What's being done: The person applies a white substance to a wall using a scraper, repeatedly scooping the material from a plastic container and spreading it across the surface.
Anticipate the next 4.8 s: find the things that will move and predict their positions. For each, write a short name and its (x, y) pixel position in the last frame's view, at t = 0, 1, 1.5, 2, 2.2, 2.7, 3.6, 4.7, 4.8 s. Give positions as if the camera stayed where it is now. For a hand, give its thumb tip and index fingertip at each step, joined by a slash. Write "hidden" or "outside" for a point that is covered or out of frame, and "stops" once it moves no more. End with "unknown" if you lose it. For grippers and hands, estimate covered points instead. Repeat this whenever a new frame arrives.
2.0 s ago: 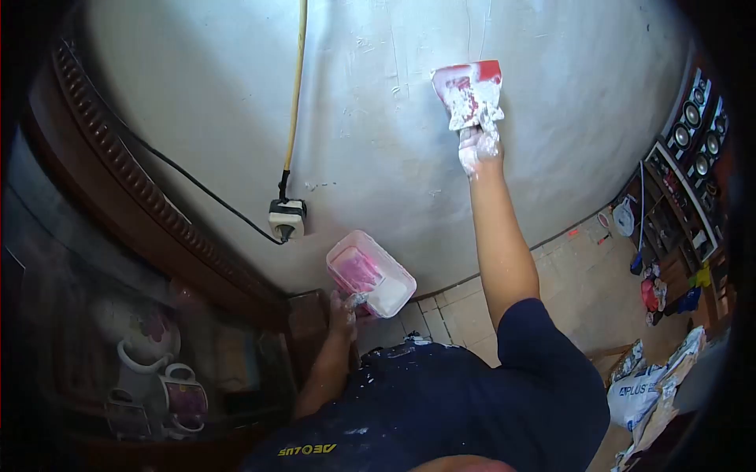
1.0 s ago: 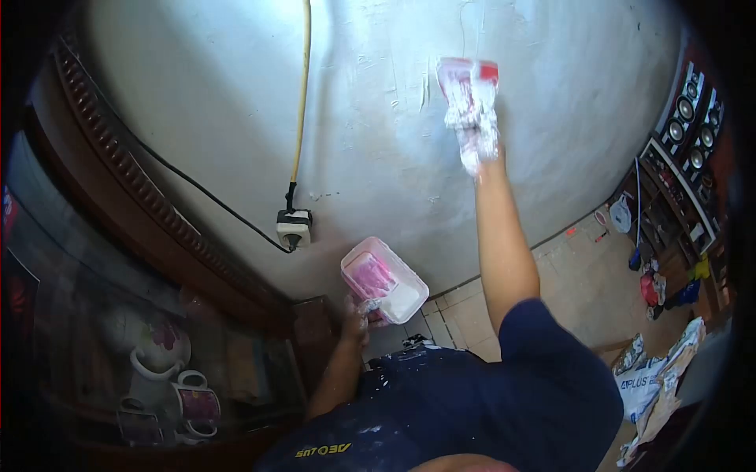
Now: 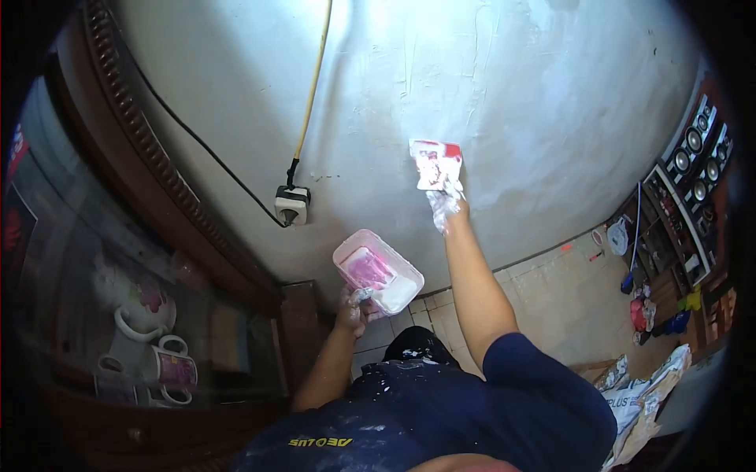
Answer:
red plaster-covered scraper: (437, 165) (432, 62) (465, 131) (448, 169) (472, 20) (432, 187) (438, 232) (383, 270) (396, 265)
pink plastic container: (378, 273) (364, 272) (360, 269) (363, 266) (363, 269) (365, 268) (361, 265) (366, 270) (366, 269)
left hand: (366, 291)/(362, 280) (343, 289)/(354, 284) (345, 288)/(347, 277) (344, 284)/(348, 276) (341, 286)/(346, 277) (345, 286)/(347, 274) (357, 295)/(347, 266) (371, 296)/(353, 270) (373, 297)/(354, 273)
right hand: (447, 174)/(444, 169) (445, 82)/(441, 77) (471, 151)/(467, 144) (462, 180)/(457, 170) (486, 43)/(481, 37) (449, 191)/(442, 185) (457, 242)/(456, 231) (408, 286)/(409, 278) (410, 281)/(413, 272)

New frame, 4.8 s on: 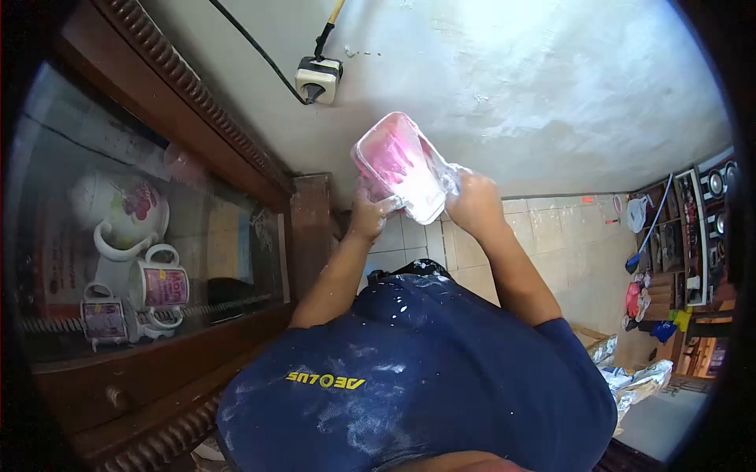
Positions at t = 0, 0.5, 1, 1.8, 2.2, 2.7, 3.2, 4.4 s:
red plaster-covered scraper: (437, 168) (435, 174) (424, 180) (456, 180) (434, 195) (472, 138) (510, 13) (517, 77)
left hand: (402, 201)/(383, 169) (400, 202)/(381, 176) (404, 205)/(381, 174) (395, 195)/(370, 169) (391, 194)/(363, 171) (390, 191)/(367, 171) (380, 197)/(364, 179) (385, 197)/(369, 179)
right hand: (452, 189)/(456, 179) (452, 194)/(453, 180) (446, 203)/(443, 191) (480, 208)/(462, 199) (474, 200)/(459, 194) (491, 162)/(489, 137) (517, 33)/(515, 28) (531, 114)/(516, 108)

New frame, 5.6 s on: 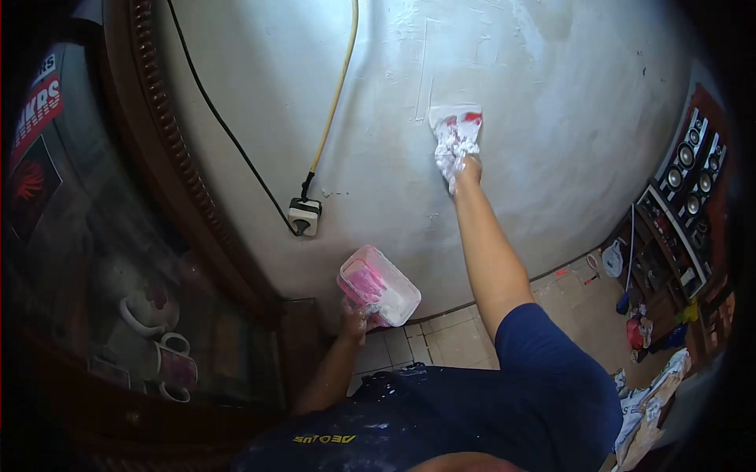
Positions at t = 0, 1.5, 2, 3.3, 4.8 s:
red plaster-covered scraper: (456, 132) (458, 94) (430, 212) (439, 194) (486, 239)
pink plastic container: (379, 286) (377, 287) (369, 285) (382, 287) (449, 246)
left hand: (371, 307)/(354, 293) (366, 309)/(355, 295) (359, 306)/(348, 291) (373, 304)/(365, 291) (448, 257)/(436, 253)
right hand: (460, 145)/(453, 146) (465, 116)/(456, 111) (434, 224)/(429, 224) (440, 205)/(435, 210) (509, 249)/(500, 241)

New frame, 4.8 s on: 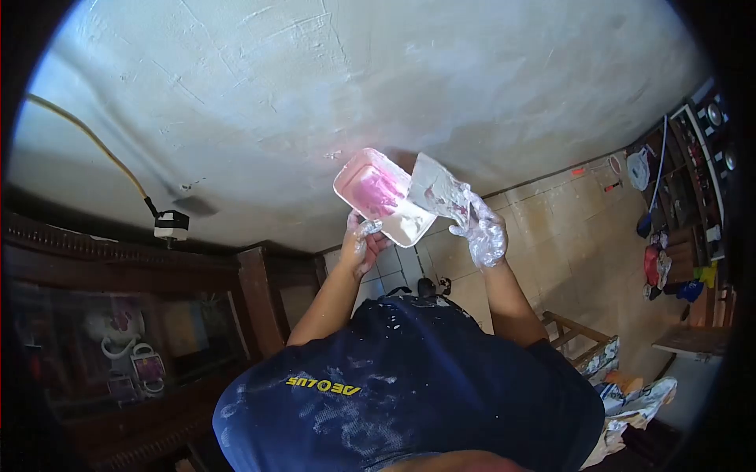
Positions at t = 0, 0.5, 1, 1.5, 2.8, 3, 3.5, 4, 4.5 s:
red plaster-covered scraper: (438, 191) (426, 181) (393, 78) (360, 141) (342, 98) (329, 35) (405, 129) (369, 165) (369, 146)
pink plastic container: (384, 197) (366, 209) (328, 238) (326, 243) (311, 241) (311, 243) (302, 243) (296, 255) (302, 258)
left hand: (375, 221)/(369, 204) (360, 233)/(350, 220) (320, 273)/(312, 242) (307, 262)/(314, 239) (291, 265)/(300, 239) (292, 266)/(300, 241) (283, 269)/(290, 243) (282, 280)/(288, 257) (286, 278)/(292, 258)
right hand: (473, 215)/(466, 193) (448, 195)/(465, 174) (411, 111)/(412, 91) (372, 163)/(375, 149) (361, 133)/(365, 111) (344, 67)/(350, 58) (415, 164)/(421, 130) (390, 189)/(387, 172) (391, 158)/(387, 151)

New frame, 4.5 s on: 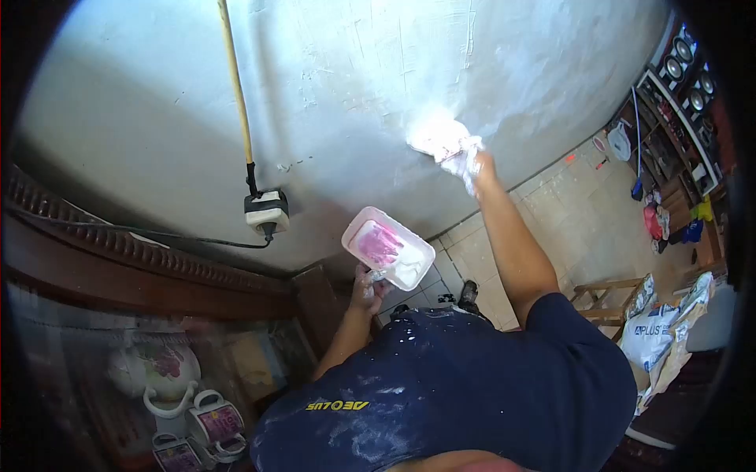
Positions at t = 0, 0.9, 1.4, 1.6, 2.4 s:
red plaster-covered scraper: (439, 135) (439, 146) (475, 29) (495, 39) (409, 139)
right hand: (461, 139)/(453, 137) (460, 146)/(452, 143) (507, 57)/(497, 44) (493, 70)/(498, 55) (426, 170)/(425, 167)

